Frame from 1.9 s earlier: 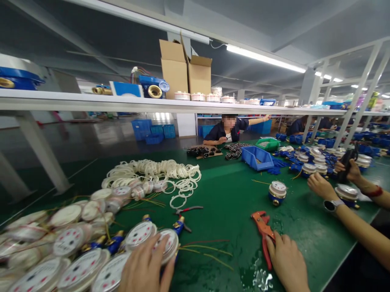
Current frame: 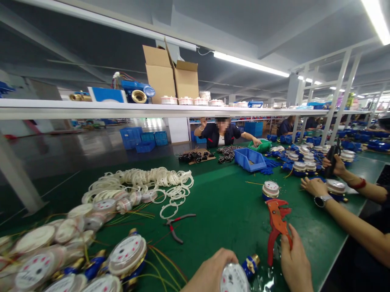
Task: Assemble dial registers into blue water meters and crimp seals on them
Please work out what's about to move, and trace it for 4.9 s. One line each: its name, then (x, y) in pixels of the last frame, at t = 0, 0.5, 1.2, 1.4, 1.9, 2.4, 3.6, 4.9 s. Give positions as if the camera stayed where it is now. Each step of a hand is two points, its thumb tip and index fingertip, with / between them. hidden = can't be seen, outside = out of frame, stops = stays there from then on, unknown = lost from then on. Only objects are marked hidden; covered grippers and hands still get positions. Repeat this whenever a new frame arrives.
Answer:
blue water meter with white dial: (235, 281) (231, 275) (238, 274) (239, 274) (239, 273) (237, 274) (231, 287) (236, 275)
orange-red crimping pliers: (278, 223) (286, 224) (316, 234) (311, 231) (311, 231) (287, 241) (259, 283) (296, 240)
left hand: outside/(237, 270) outside/(227, 248) outside/(236, 246) outside/(238, 248) outside/(234, 251) outside/(234, 254) outside/(232, 262) outside/(232, 237)
right hand: (286, 237)/(290, 227) (283, 233)/(289, 229) (299, 233)/(311, 236) (296, 233)/(304, 234) (298, 233)/(301, 234) (262, 249)/(263, 250) (223, 285)/(228, 276) (294, 245)/(299, 254)

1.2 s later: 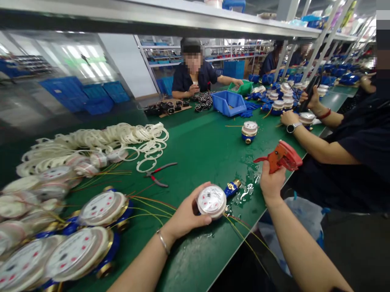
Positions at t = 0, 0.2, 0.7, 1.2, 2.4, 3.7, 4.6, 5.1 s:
blue water meter with white dial: (212, 203) (213, 202) (213, 201) (210, 203) (205, 213) (209, 204) (211, 205) (212, 212)
orange-red crimping pliers: (277, 160) (274, 158) (274, 158) (252, 170) (213, 213) (259, 167) stops
left hand: (213, 219)/(210, 183) (215, 220)/(212, 184) (219, 217)/(208, 187) (218, 218)/(208, 189) (215, 228)/(206, 196) (216, 226)/(204, 177) (221, 222)/(204, 180) (222, 223)/(199, 191)
right hand: (265, 162)/(273, 162) (263, 162)/(268, 161) (264, 162)/(266, 162) (232, 181)/(233, 182) (193, 219)/(200, 210) (260, 171)/(262, 176) (225, 205)/(226, 196) (234, 215)/(233, 214)

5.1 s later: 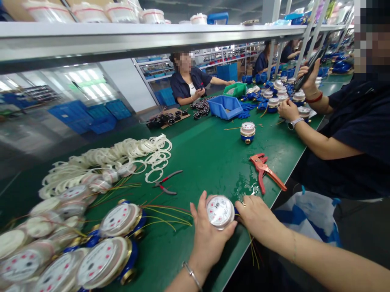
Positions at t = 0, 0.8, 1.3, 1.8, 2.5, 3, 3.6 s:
blue water meter with white dial: (220, 213) (220, 222) (219, 222) (207, 186) (222, 134) (221, 141) (221, 141)
left hand: (231, 222)/(206, 194) (232, 225)/(203, 208) (224, 248)/(213, 196) (217, 187)/(195, 180) (226, 134)/(220, 129) (191, 181)/(191, 167) (126, 218)/(117, 210)
right hand: (241, 214)/(241, 213) (240, 221)/(237, 215) (261, 207)/(256, 208) (257, 179)/(260, 169) (255, 176)/(253, 167) (257, 179)/(255, 170) (258, 181)/(256, 171)

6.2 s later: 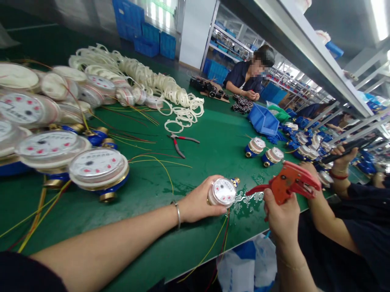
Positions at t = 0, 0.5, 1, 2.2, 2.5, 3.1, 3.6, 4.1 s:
blue water meter with white dial: (222, 193) (223, 193) (223, 194) (220, 192) (220, 192) (217, 190) (217, 192) (213, 192)
orange-red crimping pliers: (285, 184) (290, 176) (276, 207) (284, 180) (264, 189) (277, 190) stops
left hand: (225, 212)/(224, 180) (224, 214)/(223, 181) (225, 216)/(224, 182) (224, 211)/(225, 179) (225, 213)/(227, 170) (219, 209)/(234, 166) (228, 209)/(232, 163) (223, 206)/(226, 165)
right hand: (270, 189)/(272, 185) (258, 174)/(258, 183) (230, 205)/(233, 195) (263, 181)/(261, 188) (261, 191)/(261, 192) (226, 205)/(227, 179) (224, 205)/(232, 193) (222, 207)/(232, 199)

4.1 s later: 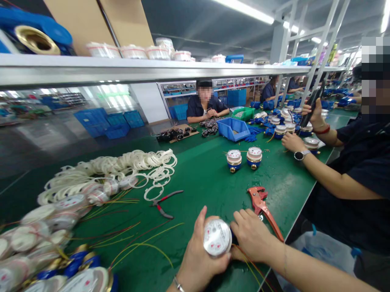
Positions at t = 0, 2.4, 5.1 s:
blue water meter with white dial: (217, 238) (217, 229) hidden
left hand: (225, 254)/(206, 209) (216, 244)/(214, 213) unknown
right hand: (229, 250)/(237, 233) (225, 272)/(230, 248) unknown

